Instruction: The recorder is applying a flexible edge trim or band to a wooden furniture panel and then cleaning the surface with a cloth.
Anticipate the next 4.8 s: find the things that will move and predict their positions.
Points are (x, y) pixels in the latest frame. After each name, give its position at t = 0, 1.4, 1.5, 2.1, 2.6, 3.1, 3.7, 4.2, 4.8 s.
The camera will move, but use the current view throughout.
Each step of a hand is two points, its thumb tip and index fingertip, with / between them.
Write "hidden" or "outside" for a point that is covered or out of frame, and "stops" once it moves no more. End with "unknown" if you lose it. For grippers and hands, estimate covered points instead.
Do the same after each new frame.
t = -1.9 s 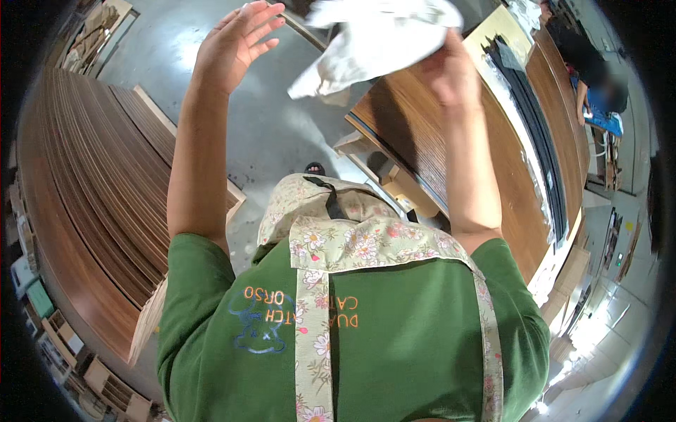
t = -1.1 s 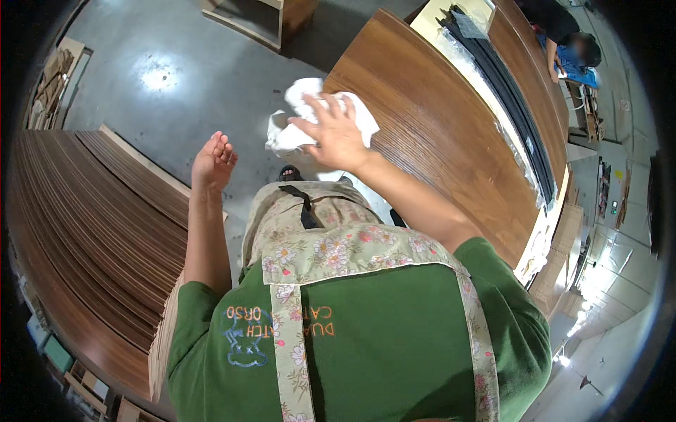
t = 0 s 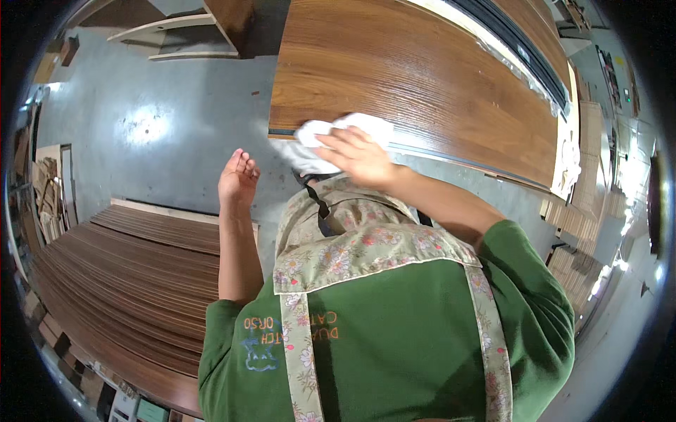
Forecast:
white wiping cloth: (325, 142) (492, 187) (506, 187) (538, 192) (550, 201) (565, 185) stops
brown wooden panel with black trim: (417, 90) (417, 90) (417, 90) (417, 90) (417, 90) (417, 90) (415, 99) (400, 92) (399, 107)
left hand: (235, 155)/(240, 152) (439, 136)/(441, 120) (439, 133)/(439, 115) (429, 135)/(424, 119) (448, 147)/(445, 123) (457, 177)/(467, 157) (449, 181)/(454, 160) (439, 149)/(440, 152) (409, 157)/(405, 147)
right hand: (343, 162)/(318, 150) (469, 174)/(482, 161) (482, 174)/(496, 163) (535, 194)/(542, 189) (549, 204)/(552, 201) (546, 180)/(558, 173) (537, 184)/(544, 173) (537, 175)/(540, 170) (525, 179)/(525, 178)

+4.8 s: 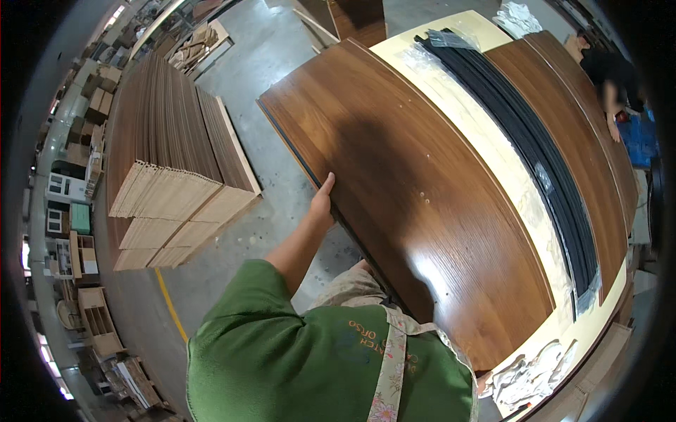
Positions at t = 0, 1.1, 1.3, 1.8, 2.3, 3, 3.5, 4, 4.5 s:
brown wooden panel with black trim: (423, 206) (382, 177) (334, 165) (201, 207) (155, 248) (123, 242) (131, 236) (144, 241) (162, 253)
left hand: (333, 173)/(348, 178) (262, 236)/(269, 213) (204, 257)/(211, 235) (156, 312)/(155, 299) (172, 343)/(170, 336) (159, 319)/(161, 322) (141, 301)/(145, 300) (146, 293)/(149, 289) unknown
right hand: (482, 360)/(485, 361) (532, 295)/(536, 282) (535, 284)/(538, 266) (366, 216)/(375, 178) (104, 182)/(116, 163) (90, 184)/(94, 183) (106, 177)/(112, 169) (132, 171)/(138, 161) (139, 185)/(134, 170)

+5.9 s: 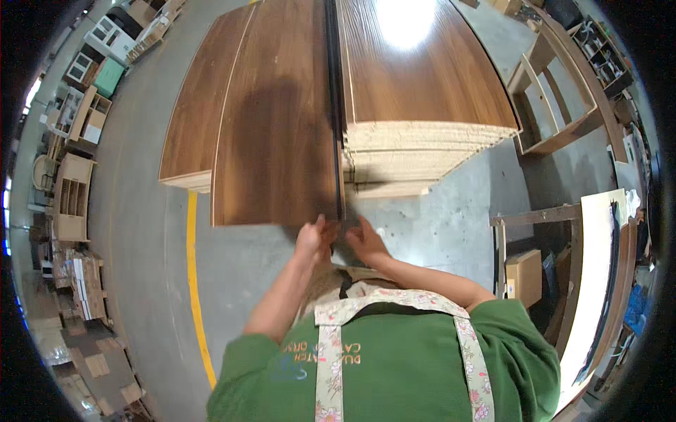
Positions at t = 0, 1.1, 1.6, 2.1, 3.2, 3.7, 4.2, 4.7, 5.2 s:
brown wooden panel with black trim: (277, 95) (288, 86) (279, 94) (304, 61) hidden hidden hidden hidden hidden
brown wooden panel with pale edge: hidden hidden hidden (618, 299) (618, 299) (618, 299) (618, 299) (618, 299) (599, 296)
left hand: (321, 216)/(332, 221) (270, 159)/(280, 165) (264, 158)/(273, 167) (304, 173)/(305, 175) (528, 263)/(522, 263) (583, 320)/(580, 319) unknown
right hand: (348, 233)/(353, 220) (335, 146)/(328, 159) (331, 150)/(324, 165) (420, 319)/(420, 320) (469, 341)/(465, 342) (533, 379)/(532, 378) (567, 356)/(567, 355) (571, 356)/(570, 356) (581, 380)/(577, 386)

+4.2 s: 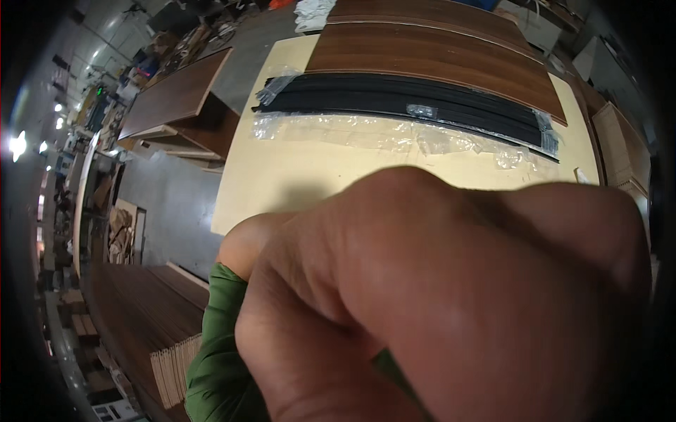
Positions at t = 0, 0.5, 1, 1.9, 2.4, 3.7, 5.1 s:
brown wooden panel with pale edge: (438, 58) (438, 58) (440, 76) (447, 84) (431, 113) (368, 216) (383, 210)
left hand: (407, 208)/(433, 216) (344, 39)/(386, 63) (310, 76)/(300, 76) (277, 69)/(269, 76) (242, 123)/(236, 133) (257, 302)/(270, 301) (392, 348)/(394, 342)
right hand: (484, 210)/(485, 207) (485, 208)/(486, 205) (561, 130)/(568, 137) (571, 123)/(576, 135) (580, 150)/(586, 162) (376, 305)/(376, 298) (472, 326)/(470, 324)

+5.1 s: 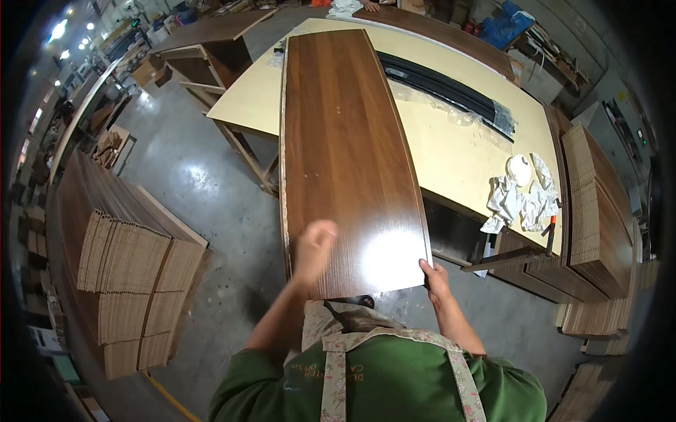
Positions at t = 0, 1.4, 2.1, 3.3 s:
brown wooden panel with pale edge: (346, 148) (328, 171) (334, 145) (360, 137)
left hand: (328, 237)/(331, 234) (316, 259)/(331, 256) (282, 174)/(298, 177) (301, 161)/(315, 168)
right hand: (418, 263)/(416, 264) (436, 268)/(432, 265) (453, 252)/(453, 269) (473, 115)/(474, 117)

